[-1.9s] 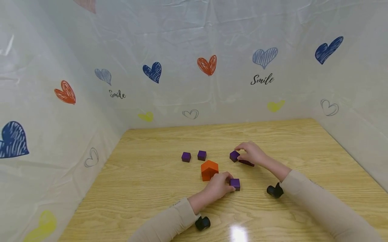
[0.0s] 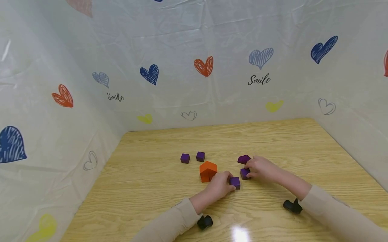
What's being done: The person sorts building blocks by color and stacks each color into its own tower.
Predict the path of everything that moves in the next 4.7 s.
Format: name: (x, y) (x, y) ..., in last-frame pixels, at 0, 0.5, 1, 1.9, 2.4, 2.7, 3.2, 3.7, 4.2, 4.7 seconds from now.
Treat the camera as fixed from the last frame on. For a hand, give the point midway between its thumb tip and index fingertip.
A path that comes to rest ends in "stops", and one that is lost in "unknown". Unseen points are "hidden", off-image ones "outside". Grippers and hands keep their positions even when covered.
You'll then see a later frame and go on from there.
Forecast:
left hand: (234, 185) (235, 184) (235, 184) (235, 183) (234, 183) (235, 183) (235, 183) (235, 183) (236, 180) (196, 139)
right hand: (245, 174) (246, 181) (245, 182) (245, 182) (244, 182) (248, 184) stops

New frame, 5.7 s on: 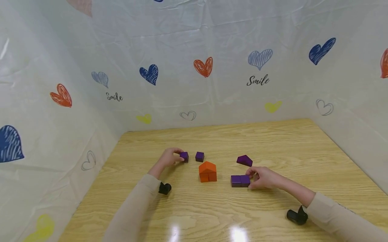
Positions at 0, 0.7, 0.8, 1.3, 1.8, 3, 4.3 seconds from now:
purple cube block: (184, 157) (198, 145) (204, 147) (227, 160) (241, 169) (245, 177) (245, 177)
left hand: (181, 156) (196, 146) (201, 148) (226, 160) (240, 170) (246, 178) (246, 179)

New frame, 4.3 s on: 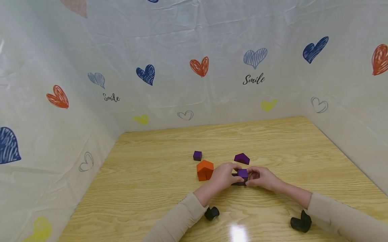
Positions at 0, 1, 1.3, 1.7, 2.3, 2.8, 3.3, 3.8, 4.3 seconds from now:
purple cube block: (198, 155) (198, 155) (198, 155) (198, 155) (198, 156) (196, 155) (197, 147) (206, 145) (224, 161)
left hand: (243, 177) (215, 146) (196, 142) (195, 153) (195, 156) (194, 155) (195, 148) (204, 147) (223, 162)

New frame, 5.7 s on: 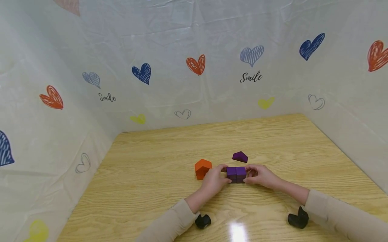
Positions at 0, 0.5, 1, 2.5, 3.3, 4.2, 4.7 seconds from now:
purple triangular roof block: (240, 157) (240, 157) (240, 157) (239, 156) (240, 156) (239, 159) (237, 166)
right hand: (243, 179) (243, 178) (243, 179) (241, 156) (241, 156) (241, 160) (239, 167)

